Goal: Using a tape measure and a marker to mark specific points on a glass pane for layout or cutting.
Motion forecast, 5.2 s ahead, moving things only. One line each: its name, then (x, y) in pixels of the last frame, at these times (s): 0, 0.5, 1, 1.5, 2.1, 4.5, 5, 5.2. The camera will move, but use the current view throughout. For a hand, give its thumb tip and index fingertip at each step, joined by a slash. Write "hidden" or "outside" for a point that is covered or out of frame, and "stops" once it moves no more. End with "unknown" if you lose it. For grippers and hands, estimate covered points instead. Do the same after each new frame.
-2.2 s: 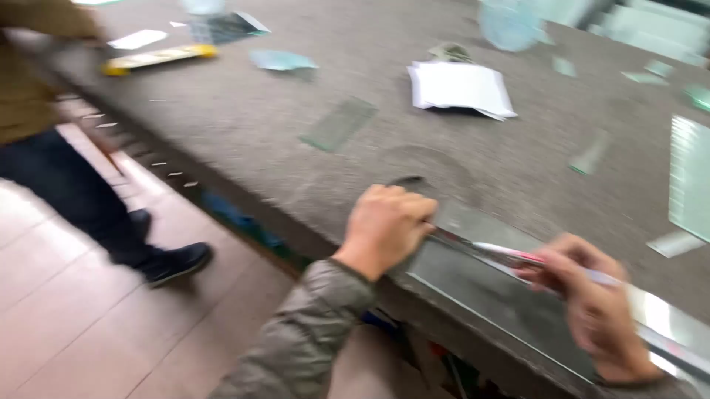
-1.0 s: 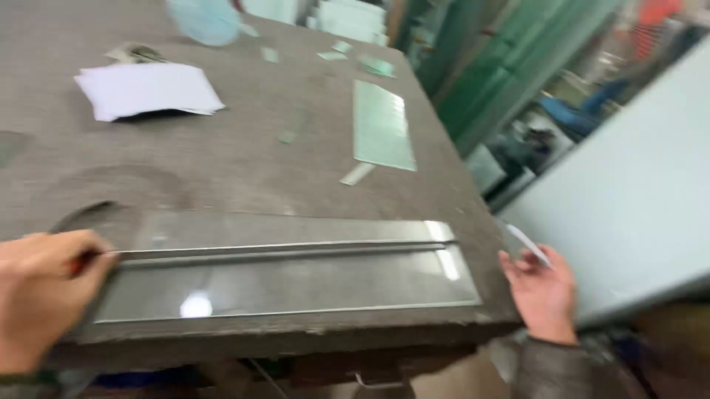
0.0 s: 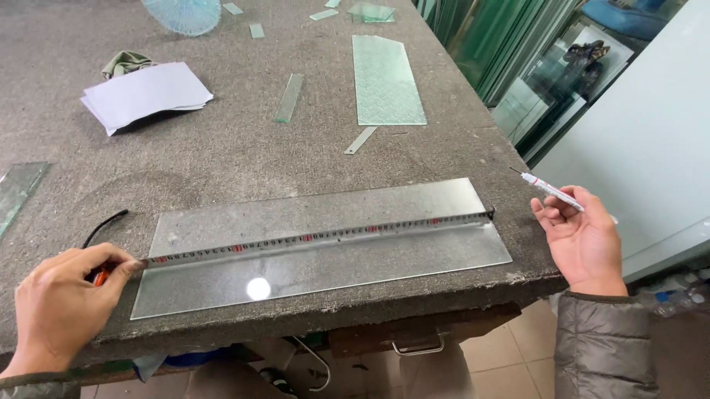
orange and black tape measure: (102, 276) (92, 290) (90, 296) (80, 299) (68, 300) hidden hidden hidden
white marker with blue end: (560, 195) (560, 196) (554, 200) (551, 218) (532, 226) (507, 224) stops
left hand: (131, 262)/(129, 267) (125, 275)/(122, 279) (126, 280)/(122, 286) (123, 284)/(115, 297) (111, 286)/(102, 291) unknown
right hand: (576, 191)/(566, 195) (575, 192)/(564, 196) (573, 192)/(551, 194) (540, 211)/(536, 222) (517, 221)/(523, 232) (481, 223)/(491, 231) stops

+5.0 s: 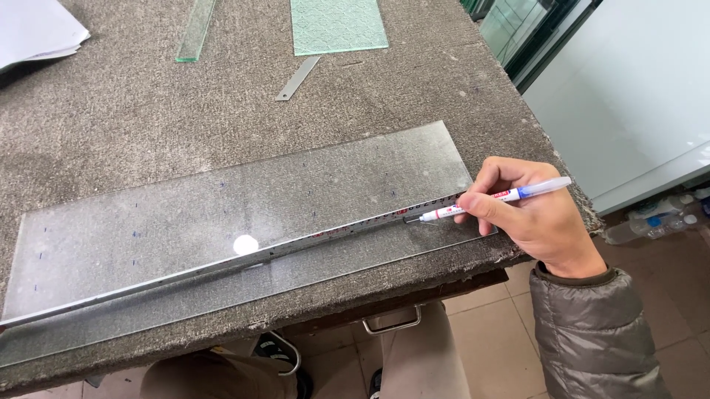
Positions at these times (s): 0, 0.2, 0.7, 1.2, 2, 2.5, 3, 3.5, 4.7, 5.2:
white marker with blue end: (494, 199) (497, 198) (449, 241) (423, 227) (410, 229) (407, 230) (408, 232) (413, 228) (352, 234) (325, 248)
right hand: (457, 200)/(471, 209) (463, 197)/(471, 205) (436, 236)/(417, 234) (462, 165)/(415, 229) (390, 226)/(389, 235) (386, 227)/(385, 235) (389, 229)/(388, 238) (398, 226)/(391, 231) (337, 228)/(338, 238) (307, 247)/(310, 253)

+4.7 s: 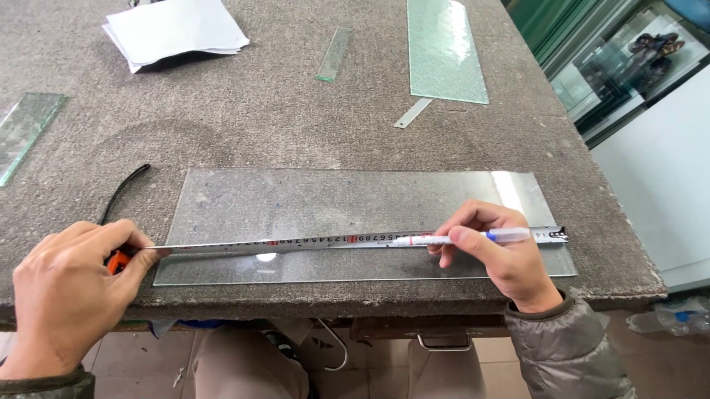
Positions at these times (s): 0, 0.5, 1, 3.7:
orange and black tape measure: (117, 262) (119, 262) (119, 262) (94, 200)
white marker with blue end: (459, 238) (429, 246) (429, 245) (510, 277)
left hand: (155, 249)/(143, 258) (155, 249)/(143, 257) (155, 245)/(143, 257) (129, 188)/(103, 208)
right hand: (449, 230)/(443, 240) (415, 241)/(413, 248) (415, 241)/(411, 248) (544, 277)/(521, 282)

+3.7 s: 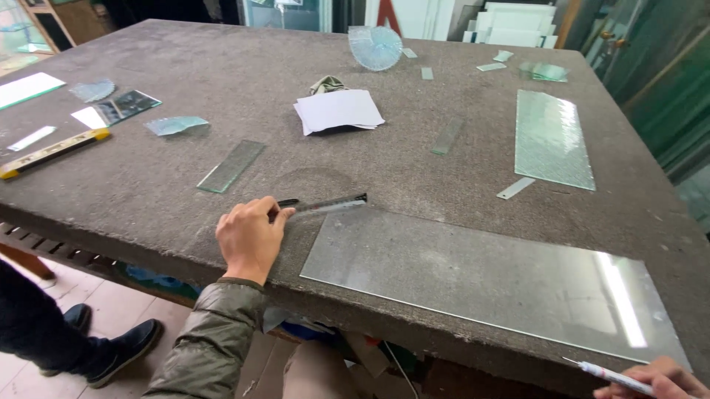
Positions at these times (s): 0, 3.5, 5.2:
orange and black tape measure: (272, 214) (276, 219) outside
white marker with blue end: (612, 377) outside hidden
left hand: (293, 210)/(274, 220) (299, 230)/(275, 194) outside
right hand: (658, 386)/(626, 386) outside outside

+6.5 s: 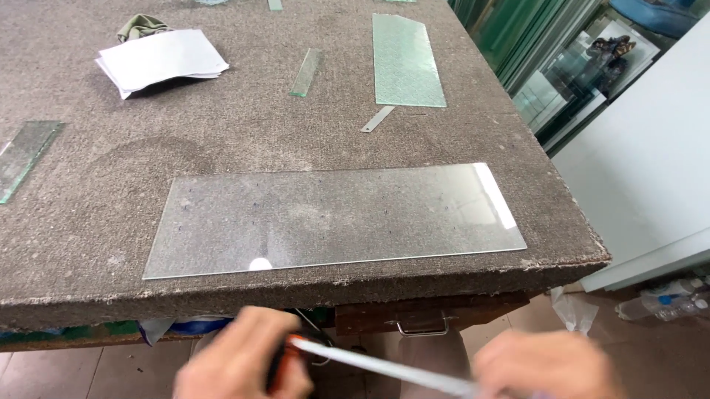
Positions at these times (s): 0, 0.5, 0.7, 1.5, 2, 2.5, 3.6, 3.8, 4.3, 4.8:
orange and black tape measure: (284, 361) (170, 245) (160, 247) (99, 258) (118, 252) (102, 265) (90, 276) (89, 276) (91, 275) (110, 265)
white marker with blue end: (540, 395) (563, 217) (550, 213) (541, 217) (477, 229) (389, 224) (391, 228) (391, 227) (390, 229) (385, 226)
left hand: (287, 354)/(300, 330) (197, 238)/(191, 237) (183, 239)/(178, 241) (120, 245)/(116, 254) (124, 243)/(120, 253) (118, 241)/(119, 253) (114, 241)/(118, 252) (114, 242)/(118, 253) (114, 243)/(117, 253) (123, 246)/(120, 253)
right hand: outside (535, 223)/(532, 224) (520, 222)/(518, 222) (518, 221)/(516, 215) (508, 184)/(458, 229) (371, 216)/(370, 228) (372, 219)/(377, 233) (371, 219)/(376, 234) (371, 220)/(377, 235) (368, 220)/(374, 229)

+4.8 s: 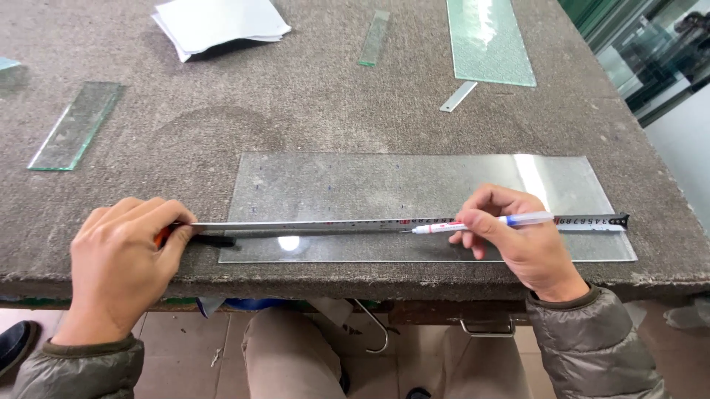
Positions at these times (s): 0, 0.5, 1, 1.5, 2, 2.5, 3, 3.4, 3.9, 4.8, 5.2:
orange and black tape measure: (164, 235) (174, 232) (174, 235) (176, 234) (175, 234) (176, 234) (175, 234) (181, 229) (192, 222) (198, 220) (198, 219)
white marker with blue end: (479, 224) (415, 238) (418, 222) (409, 231) (406, 231) (405, 231) (407, 232) (398, 226) (324, 222) stops
right hand: (459, 216)/(464, 226) (405, 216)/(394, 232) (474, 183)/(419, 217) (400, 229)/(391, 232) (398, 230)/(390, 233) (397, 230)/(389, 232) (399, 232)/(391, 233) (391, 228)/(381, 227) (318, 220)/(307, 225) stops

